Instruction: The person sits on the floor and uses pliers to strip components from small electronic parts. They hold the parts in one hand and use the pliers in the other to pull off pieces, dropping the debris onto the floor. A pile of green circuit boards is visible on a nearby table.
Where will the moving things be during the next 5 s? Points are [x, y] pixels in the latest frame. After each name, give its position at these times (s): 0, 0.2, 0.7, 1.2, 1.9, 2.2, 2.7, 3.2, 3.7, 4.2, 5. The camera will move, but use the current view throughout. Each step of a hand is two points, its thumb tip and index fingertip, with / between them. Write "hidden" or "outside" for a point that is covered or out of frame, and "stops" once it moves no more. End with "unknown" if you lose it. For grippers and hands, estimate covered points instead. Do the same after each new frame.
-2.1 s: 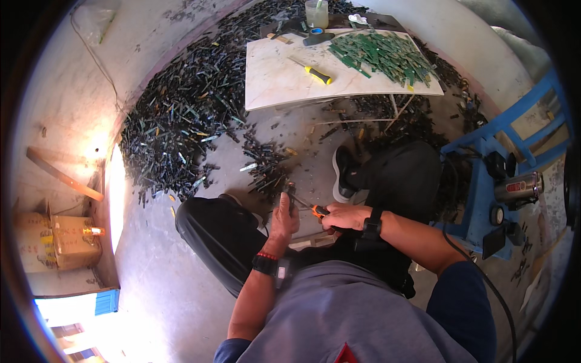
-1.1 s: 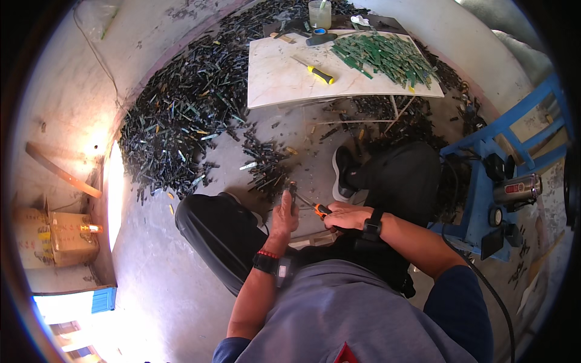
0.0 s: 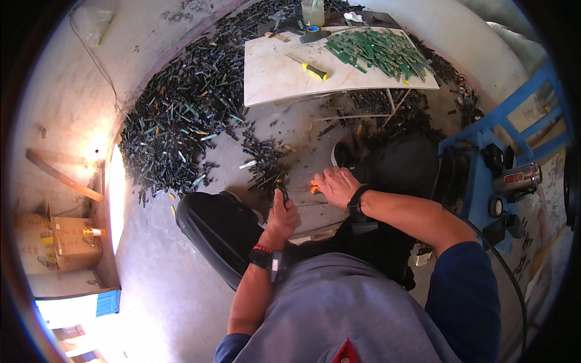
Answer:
orange-and-black needle-nose pliers: [312, 188] [314, 196] [315, 201] [317, 202] [315, 200] [315, 197] [331, 172] [314, 198] stops
small dark electronic part: [282, 190] [282, 189] [287, 189] [291, 190] [291, 189] [287, 187] [268, 193] [277, 192] [282, 192] stops
left hand: [276, 188]/[285, 209] [275, 188]/[283, 210] [284, 190]/[288, 211] [287, 191]/[290, 211] [290, 193]/[291, 211] [286, 193]/[290, 211] [265, 190]/[275, 211] [270, 192]/[281, 213] [276, 192]/[285, 214] unknown
right hand: [326, 187]/[326, 182] [325, 204]/[325, 195] [325, 212]/[330, 205] [329, 214]/[334, 214] [326, 215]/[331, 218] [323, 208]/[326, 203] [332, 187]/[333, 187] [323, 208]/[323, 202] [321, 211]/[324, 207] [321, 212]/[325, 208] [325, 212]/[329, 207]

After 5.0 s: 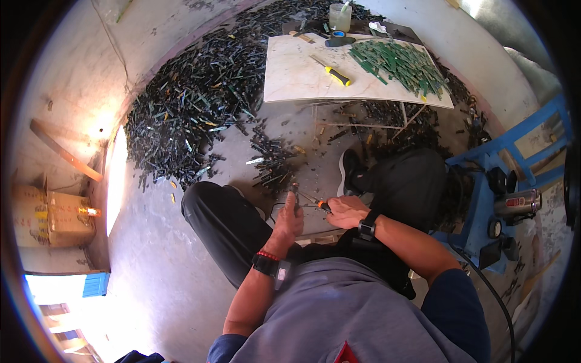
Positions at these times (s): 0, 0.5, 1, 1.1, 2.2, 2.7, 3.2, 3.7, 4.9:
orange-and-black needle-nose pliers: [321, 204] [319, 204] [317, 193] [318, 190] [328, 202] [321, 209] [319, 208] [321, 208] [325, 205]
right hand: [331, 216]/[336, 211] [328, 216]/[332, 216] [328, 191]/[328, 186] [329, 188]/[329, 184] [336, 213]/[341, 211] [331, 222]/[338, 223] [329, 222]/[338, 225] [328, 224]/[336, 225] [336, 213]/[340, 211]

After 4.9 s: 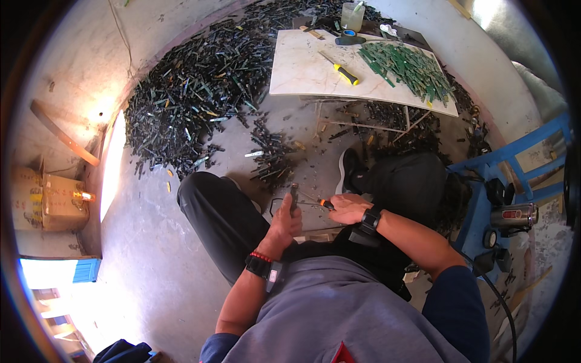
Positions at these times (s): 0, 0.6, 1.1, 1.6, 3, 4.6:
right hand: [334, 211]/[338, 210] [332, 211]/[335, 207] [331, 212]/[335, 210] [332, 208]/[333, 199] [344, 212]/[342, 206] [336, 203]/[336, 194]

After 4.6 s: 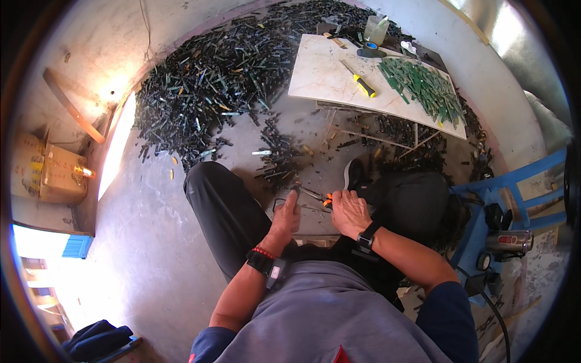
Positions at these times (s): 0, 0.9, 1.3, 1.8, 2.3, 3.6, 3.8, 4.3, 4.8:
right hand: [339, 210]/[341, 201] [334, 216]/[338, 208] [333, 215]/[336, 208] [328, 220]/[335, 212] [327, 221]/[333, 217] [332, 217]/[336, 209] stops

